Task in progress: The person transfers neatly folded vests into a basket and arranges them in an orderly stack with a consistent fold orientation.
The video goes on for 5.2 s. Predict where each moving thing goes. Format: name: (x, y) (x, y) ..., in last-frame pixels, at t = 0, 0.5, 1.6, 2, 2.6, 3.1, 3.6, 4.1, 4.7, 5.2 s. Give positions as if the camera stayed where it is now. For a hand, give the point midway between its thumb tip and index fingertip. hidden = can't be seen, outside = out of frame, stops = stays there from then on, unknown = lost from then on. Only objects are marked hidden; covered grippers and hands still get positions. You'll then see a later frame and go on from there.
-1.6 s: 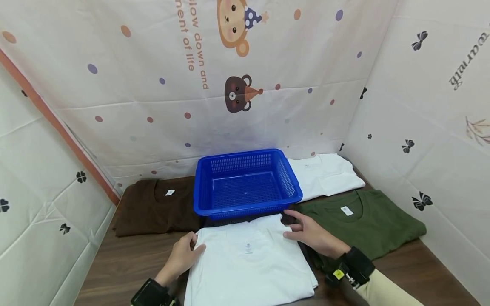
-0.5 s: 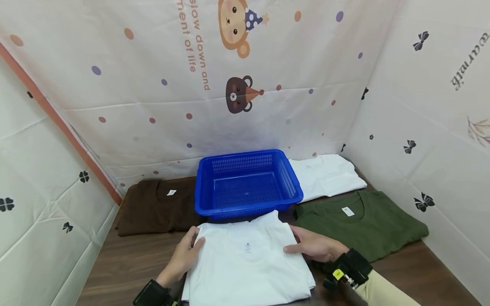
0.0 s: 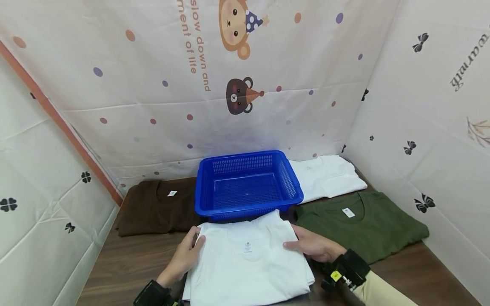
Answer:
folded white vest: (247, 260) (248, 259) (249, 259) (250, 259) (251, 259) (253, 257) (252, 254) (253, 249) (247, 224) (243, 213)
left hand: (204, 239) (203, 241) (207, 244) (206, 242) (206, 241) (204, 238) (203, 233) (203, 230) (198, 213) (193, 202)
right hand: (282, 237) (282, 234) (285, 234) (286, 232) (290, 231) (293, 231) (294, 228) (296, 223) (289, 204) (282, 188)

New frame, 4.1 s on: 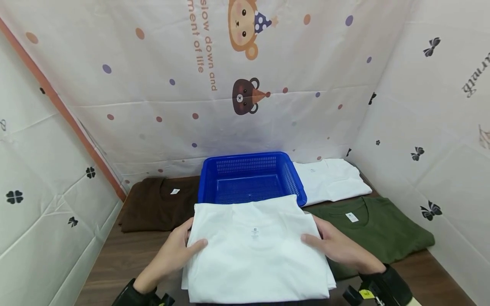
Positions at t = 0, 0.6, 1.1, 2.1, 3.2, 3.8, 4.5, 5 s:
folded white vest: (256, 250) (250, 225) (247, 213) (247, 195) (250, 175) (250, 173) (252, 175) (251, 177)
left hand: (206, 230) (201, 212) (196, 201) (200, 196) (209, 177) (208, 172) stops
right hand: (300, 225) (293, 206) (287, 190) (283, 171) (293, 162) (292, 161) (292, 156) (293, 157)

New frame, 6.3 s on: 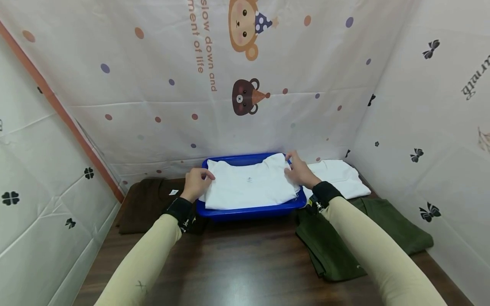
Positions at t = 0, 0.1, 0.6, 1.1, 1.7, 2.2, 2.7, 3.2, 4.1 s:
left hand: (213, 179) (213, 179) (216, 182) (218, 184) (218, 182) (217, 179) (214, 177) (205, 179) (187, 191)
right hand: (287, 165) (286, 168) (283, 172) (283, 174) (285, 171) (290, 167) (292, 167) (306, 169) (331, 184)

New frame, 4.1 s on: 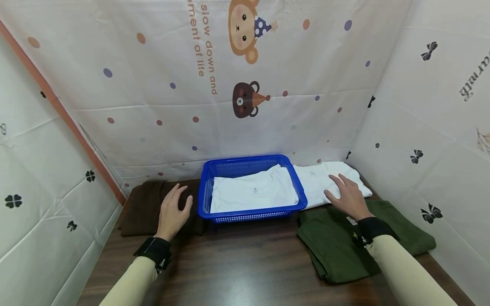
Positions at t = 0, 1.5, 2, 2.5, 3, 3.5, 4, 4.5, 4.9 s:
folded olive green vest: (363, 239) (363, 239) (363, 239) (362, 239) (359, 241) (353, 242) (344, 244) (336, 246) (328, 249)
left hand: (188, 193) (182, 210) (182, 212) (181, 213) (179, 215) (181, 218) (182, 219) stops
right hand: (332, 185) (363, 199) (371, 205) (372, 208) (372, 210) (369, 212) (366, 214) (366, 216) (360, 219)

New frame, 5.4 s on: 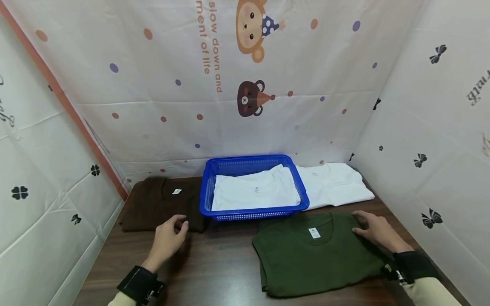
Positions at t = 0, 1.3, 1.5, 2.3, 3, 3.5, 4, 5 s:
folded olive green vest: (318, 253) (292, 258) (286, 259) (273, 260) stops
left hand: (186, 222) (205, 241) (206, 239) (215, 244) (228, 252) (227, 252) (227, 252) (231, 252)
right hand: (358, 225) (336, 230) (331, 231) (320, 234) (319, 234) (317, 229) (311, 228) (303, 240)

